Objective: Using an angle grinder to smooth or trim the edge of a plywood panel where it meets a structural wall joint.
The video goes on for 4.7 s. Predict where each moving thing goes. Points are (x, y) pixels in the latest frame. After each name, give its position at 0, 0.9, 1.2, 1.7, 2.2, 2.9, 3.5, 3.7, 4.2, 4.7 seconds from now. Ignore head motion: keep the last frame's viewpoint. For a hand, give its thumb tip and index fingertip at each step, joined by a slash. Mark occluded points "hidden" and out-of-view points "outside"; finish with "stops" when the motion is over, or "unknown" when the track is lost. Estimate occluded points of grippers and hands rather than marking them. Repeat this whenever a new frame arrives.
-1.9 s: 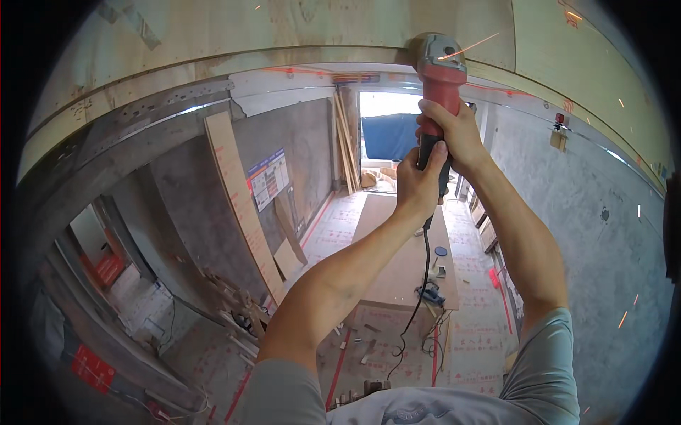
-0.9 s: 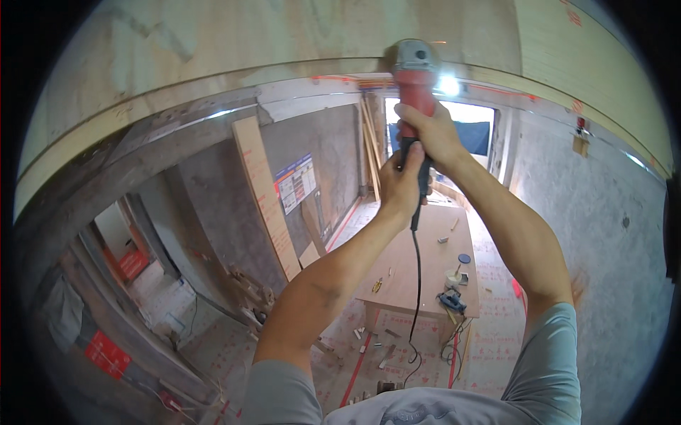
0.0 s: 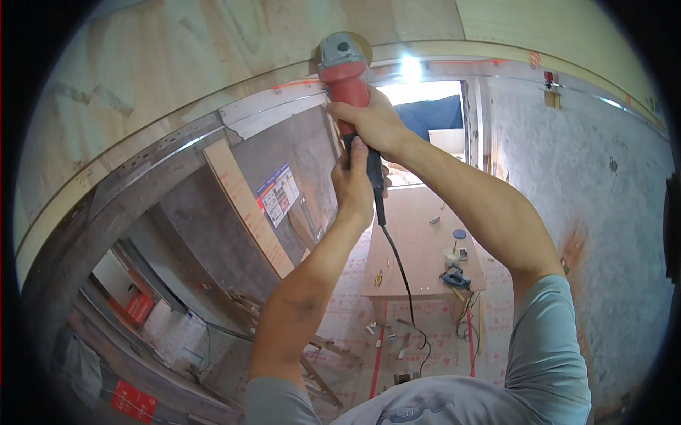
red and black angle grinder: (351, 104) (327, 108) (329, 106) (304, 111) (281, 120) (245, 130) (245, 132) (226, 142) (229, 143) (200, 158)
left hand: (355, 137)/(372, 155) (337, 141)/(353, 158) (341, 138)/(355, 156) (319, 143)/(332, 158) (298, 153)/(313, 167) (265, 163)/(283, 178) (265, 162)/(278, 183) (249, 174)/(264, 192) (249, 174)/(265, 195) (227, 188)/(244, 202)
right hand: (331, 109)/(341, 107) (306, 114)/(315, 110) (309, 109)/(318, 108) (284, 116)/(294, 116) (260, 128)/(270, 125) (224, 142)/(235, 135) (226, 138)/(232, 137) (205, 151)/(216, 148) (208, 148)/(218, 147) (180, 168)/(191, 163)

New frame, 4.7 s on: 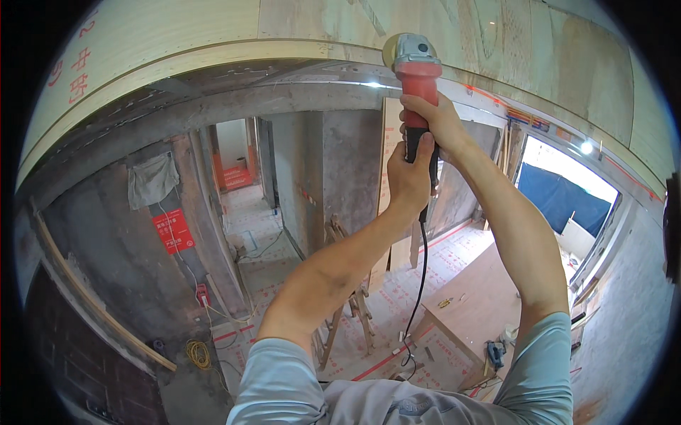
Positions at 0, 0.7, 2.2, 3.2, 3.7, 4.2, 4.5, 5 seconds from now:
red and black angle grinder: (419, 101) (389, 98) (372, 94) (358, 96) (458, 180) (482, 291) (462, 288) (415, 213)
left hand: (428, 133)/(427, 153) (400, 130)/(400, 149) (384, 128)/(381, 147) (371, 131)/(371, 149) (357, 112)/(348, 84) (262, 46)/(273, 4) (265, 40)/outside (269, 32)/(285, 8)
right hand: (403, 96)/(408, 99) (373, 92)/(374, 96) (355, 88)/(358, 97) (339, 92)/(343, 97) (453, 174)/(447, 170) (490, 291)/(477, 282) (471, 282)/(457, 277) (421, 207)/(406, 203)

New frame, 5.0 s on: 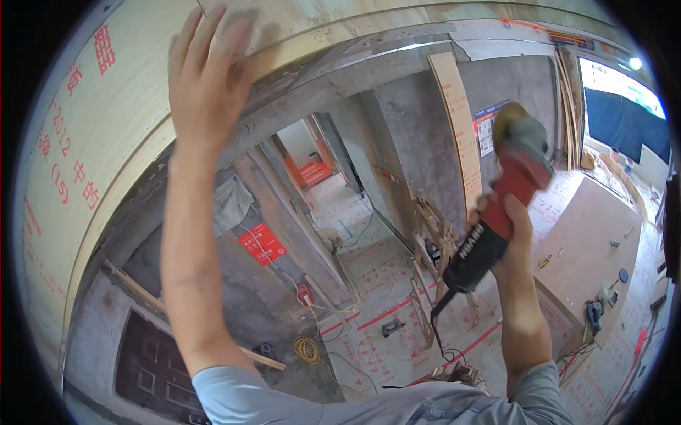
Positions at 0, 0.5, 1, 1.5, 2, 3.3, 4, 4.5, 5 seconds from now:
red and black angle grinder: (504, 202) (387, 130) (370, 115) (366, 118) (357, 118) (359, 116) (373, 130) (536, 268) (546, 279)
left hand: (251, 54)/(247, 23) (364, 180)/(398, 195) (342, 165)/(380, 189) (337, 168)/(374, 192) unknown
right hand: (509, 194)/(491, 190) (371, 112)/(367, 119) (348, 105)/(350, 110) (342, 109)/(345, 112) (334, 109)/(338, 116) (337, 103)/(340, 111) (353, 122)/(354, 123) (544, 264)/(529, 257) (556, 273)/(544, 264)

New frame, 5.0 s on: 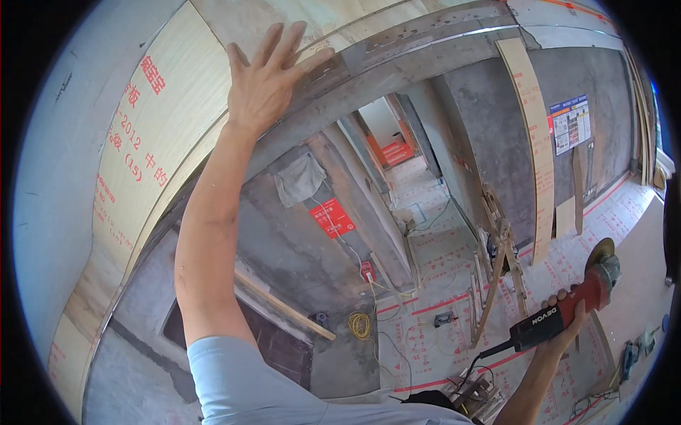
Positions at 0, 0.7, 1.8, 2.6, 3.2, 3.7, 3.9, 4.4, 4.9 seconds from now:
red and black angle grinder: (570, 304) (521, 304) (498, 334) (460, 303) (307, 296) (196, 259) (188, 254) stops
left hand: (285, 66)/(331, 50) (291, 58)/(332, 38) (340, 58)/(357, 40) (154, 216)/(139, 207) (159, 214)/(143, 205) (203, 288)/(225, 284) (194, 281)/(214, 281) stops
right hand: (582, 300)/(573, 285) (531, 300)/(525, 293) (510, 327)/(499, 320) (466, 295)/(460, 290) (301, 292)/(311, 282) (183, 259)/(193, 253) (177, 254)/(186, 249) stops

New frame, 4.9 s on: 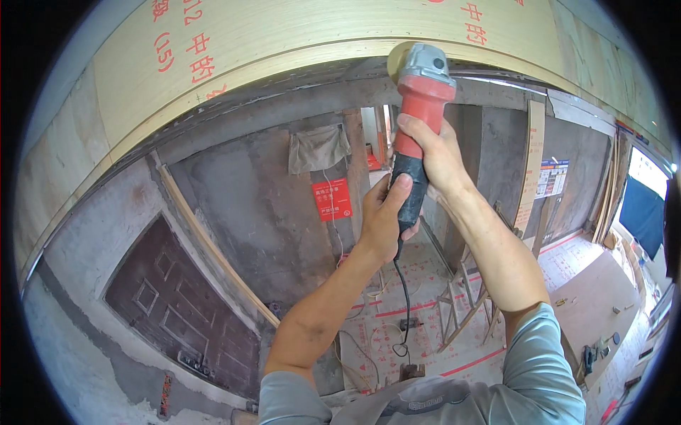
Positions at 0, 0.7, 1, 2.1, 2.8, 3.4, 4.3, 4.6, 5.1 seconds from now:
red and black angle grinder: (418, 129) (396, 132) (393, 134) (513, 245) (444, 236) (401, 138) (400, 137) (396, 134) (394, 149)
left hand: (406, 175)/(415, 190) (378, 177)/(396, 199) (380, 180)/(396, 197) (367, 54)/(357, 8) (380, 49)/(371, 6) (390, 183)/(389, 189) (391, 183)/(387, 178) (389, 180)/(383, 180) (379, 210)/(378, 192)
right hand: (400, 119)/(401, 120) (373, 123)/(376, 126) (372, 128)/(375, 126) (518, 241)/(510, 240) (446, 226)/(441, 222) (384, 130)/(390, 127) (381, 135)/(389, 127) (376, 135)/(387, 126) (387, 146)/(380, 143)

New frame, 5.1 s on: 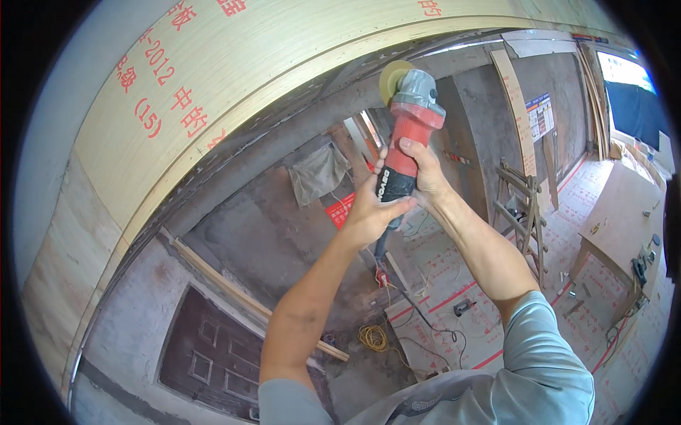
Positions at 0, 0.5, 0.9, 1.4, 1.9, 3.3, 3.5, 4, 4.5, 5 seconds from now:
red and black angle grinder: (406, 140) (357, 127) (344, 127) (328, 133) (352, 165) (328, 252) (298, 225) (263, 206) (259, 210) (252, 236)
left hand: (415, 201)/(406, 185) (343, 179)/(320, 160) (327, 180)/(307, 162) (311, 189)/(296, 167) (335, 220)/(319, 198) (335, 307)/(335, 272) (316, 281)/(323, 254) (279, 256)/(294, 242) (274, 260)/(291, 248) (276, 282)/(290, 264)
right hand: (401, 139)/(392, 139) (357, 105)/(350, 111) (341, 106)/(336, 111) (321, 116)/(318, 119) (343, 153)/(344, 154) (306, 267)/(322, 239) (278, 245)/(290, 210) (244, 220)/(261, 193) (241, 224)/(257, 196) (237, 253)/(248, 226)

